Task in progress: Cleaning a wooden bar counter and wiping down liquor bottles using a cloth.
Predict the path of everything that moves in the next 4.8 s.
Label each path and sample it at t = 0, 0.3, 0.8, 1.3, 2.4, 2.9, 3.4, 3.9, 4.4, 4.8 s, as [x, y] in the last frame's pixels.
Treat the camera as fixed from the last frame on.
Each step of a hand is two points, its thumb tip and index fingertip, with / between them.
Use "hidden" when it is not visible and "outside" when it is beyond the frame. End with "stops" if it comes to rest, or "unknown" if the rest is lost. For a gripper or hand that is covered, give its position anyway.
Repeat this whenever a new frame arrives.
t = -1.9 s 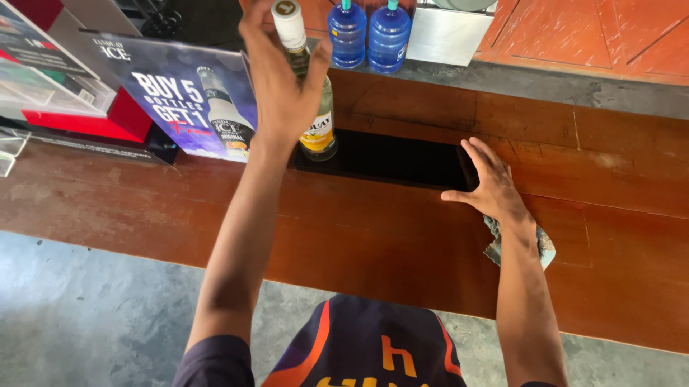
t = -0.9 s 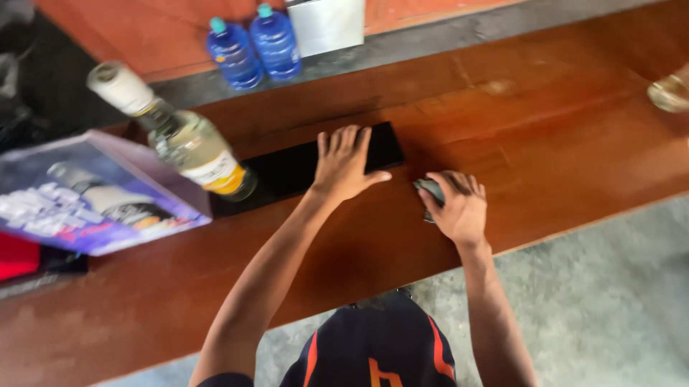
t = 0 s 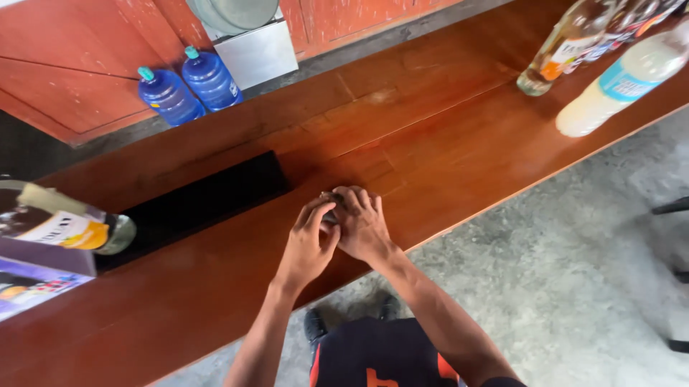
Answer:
grey striped cloth: [337, 207] [352, 208] [375, 238] [354, 266] [324, 251] [343, 219] [357, 173] [353, 121] [349, 103] [346, 102]
left hand: [341, 228]/[334, 205] [352, 229]/[351, 203] [364, 229]/[367, 216] [332, 248]/[334, 247] [312, 219]/[311, 202] [349, 207]/[354, 175] [363, 156]/[362, 126] [356, 107]/[353, 80] [349, 86]/[344, 62] [345, 88]/[342, 64]
right hand: [325, 223]/[325, 193] [351, 224]/[345, 193] [373, 246]/[383, 212] [377, 247]/[380, 232] [353, 217]/[352, 196] [348, 197]/[354, 176] [358, 146]/[367, 127] [350, 98]/[356, 81] [345, 77]/[350, 63] [344, 78]/[348, 64]

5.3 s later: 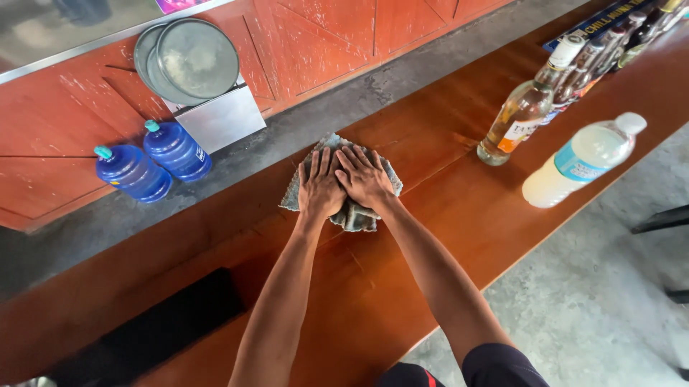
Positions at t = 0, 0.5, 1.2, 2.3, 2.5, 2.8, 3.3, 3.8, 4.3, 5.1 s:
grey striped cloth: [341, 185] [348, 225] [366, 295] [341, 380] stops
clear rum bottle with yellow label: outside outside outside outside outside [28, 384] [204, 287] [343, 224] [399, 193] [494, 146]
left hand: [342, 175]/[336, 150] [348, 210]/[341, 183] [366, 271]/[359, 239] [83, 371]/outside [71, 366]/outside [105, 348]/[34, 375] [252, 287]/[204, 281] [367, 243]/[333, 226] [413, 234]/[385, 199] [477, 174]/[458, 150]
right hand: [338, 171]/[341, 150] [344, 208]/[346, 182] [364, 270]/[367, 238] [250, 328]/[245, 257] [254, 327]/[251, 256] [258, 324]/[255, 252] [253, 334]/[254, 247] [321, 254]/[349, 201] [382, 217]/[405, 173] [463, 167]/[506, 144]

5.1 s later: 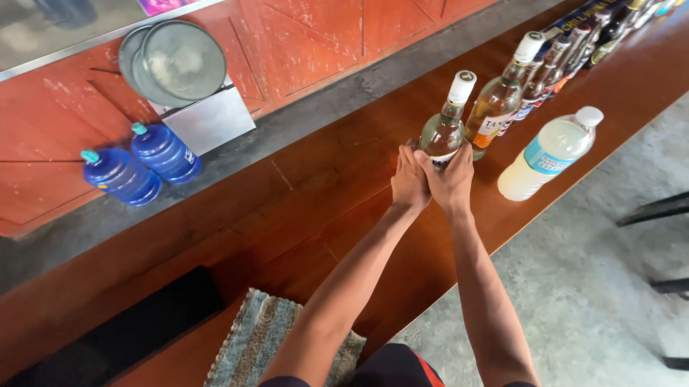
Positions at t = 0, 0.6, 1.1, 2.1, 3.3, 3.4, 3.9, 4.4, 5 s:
grey striped cloth: [280, 346] [280, 346] [280, 346] [293, 333] [299, 200] [298, 195] [297, 189] [302, 250] [317, 313]
clear rum bottle with yellow label: [442, 133] [451, 127] [432, 149] stops
left hand: [432, 162]/[415, 140] [439, 181]/[419, 140] [346, 252]/[346, 236] [292, 328]/[286, 290] [294, 196]/[283, 171] [292, 191]/[282, 165] [290, 184]/[279, 162] [300, 252]/[285, 222] [321, 321]/[301, 287]
right hand: [417, 155]/[457, 133] [428, 149]/[461, 128] [362, 252]/[361, 232] [291, 323]/[295, 289] [292, 189]/[292, 168] [290, 183]/[290, 163] [285, 178]/[287, 159] [292, 243]/[293, 213] [311, 308]/[309, 270]

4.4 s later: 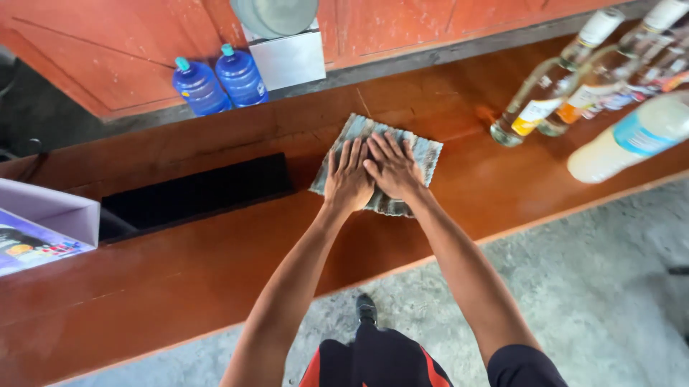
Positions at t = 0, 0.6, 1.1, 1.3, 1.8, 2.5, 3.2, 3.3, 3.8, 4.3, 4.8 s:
grey striped cloth: [377, 167] [384, 231] [392, 227] [405, 209] [406, 143] [403, 109] [402, 170] [390, 189] [281, 269] [249, 287] [251, 246]
long black bar mat: [196, 196] [196, 196] [196, 196] [196, 196] [196, 196] [196, 196] [196, 196] [196, 196] [196, 196] [177, 189] [261, 152]
left hand: [371, 172]/[365, 143] [381, 230]/[370, 196] [389, 227]/[382, 192] [401, 205]/[393, 171] [395, 148]/[391, 119] [382, 118]/[377, 95] [389, 183]/[377, 154] [380, 201]/[368, 170] [295, 272]/[263, 235] [276, 256]/[232, 230] [264, 235]/[220, 211]
right hand: [366, 162]/[371, 139] [372, 218]/[378, 187] [388, 216]/[389, 190] [399, 193]/[400, 169] [393, 137]/[397, 117] [378, 114]/[381, 97] [382, 174]/[383, 146] [373, 190]/[373, 160] [277, 254]/[275, 221] [235, 199]/[221, 160] [309, 165]/[288, 130]

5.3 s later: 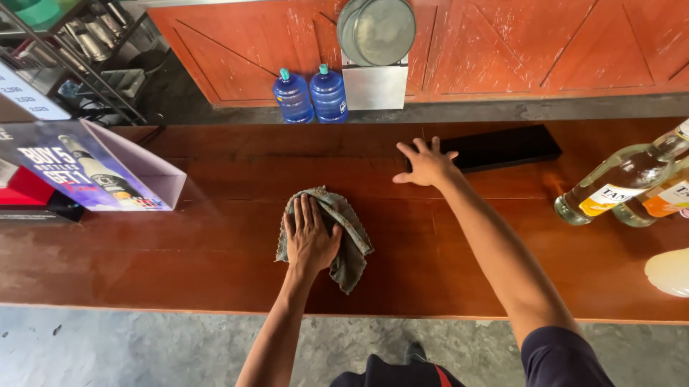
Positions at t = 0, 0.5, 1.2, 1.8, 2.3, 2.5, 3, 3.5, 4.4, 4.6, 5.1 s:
grey striped cloth: [326, 235] [327, 235] [365, 191] [359, 187] [393, 236] [405, 244] [435, 252] [533, 265] [400, 304] [378, 300] [294, 287]
long black bar mat: [484, 149] [536, 153] [507, 155] stops
plastic bottle of cloudy liquid with blue label: [670, 272] [670, 272] [670, 272] [670, 272] [670, 272] [670, 272] [670, 272] [670, 272] [646, 281] [595, 287] [518, 269]
left hand: [336, 225]/[308, 197] [339, 224]/[311, 195] [372, 197]/[371, 158] [368, 195]/[365, 159] [407, 242]/[404, 207] [421, 256]/[418, 220] [453, 268]/[448, 228] [551, 288]/[548, 246] [409, 318]/[382, 283] [382, 312]/[349, 278] [287, 287]/[255, 262]
right hand: [394, 182]/[399, 145] [445, 165]/[448, 138] [368, 187]/[370, 171] [360, 192]/[374, 170] [396, 247]/[410, 221] [408, 263]/[423, 234] [445, 276]/[456, 248] [554, 293]/[564, 267] [570, 274]/[632, 259] [522, 280]/[584, 259] [472, 280]/[533, 258]

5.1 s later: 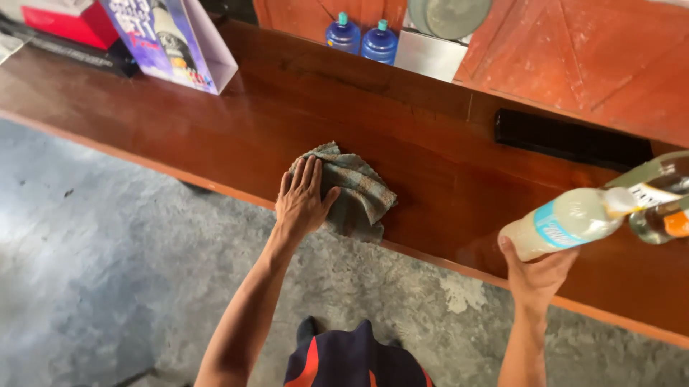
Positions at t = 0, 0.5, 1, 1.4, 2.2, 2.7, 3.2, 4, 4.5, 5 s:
grey striped cloth: [342, 191] [333, 180] [322, 112] [323, 73] [329, 86] [308, 165] [303, 212] [151, 254] outside outside
plastic bottle of cloudy liquid with blue label: [562, 224] [549, 251] [549, 251] [549, 251] [549, 251] [549, 251] [549, 251] [328, 215] [25, 258] outside
left hand: [338, 188]/[316, 158] [335, 190]/[329, 159] [327, 115]/[317, 89] [326, 72]/[318, 52] [326, 94]/[321, 73] [306, 179]/[307, 149] [302, 225]/[301, 219] [134, 228]/[144, 238] outside outside
right hand: [503, 239]/[571, 231] [341, 197]/[349, 172] [330, 126]/[331, 100] [329, 84]/[331, 60] [329, 105]/[332, 81] [306, 190]/[316, 163] [460, 259]/[520, 274] [321, 245]/[358, 216] [17, 284]/[28, 234] outside

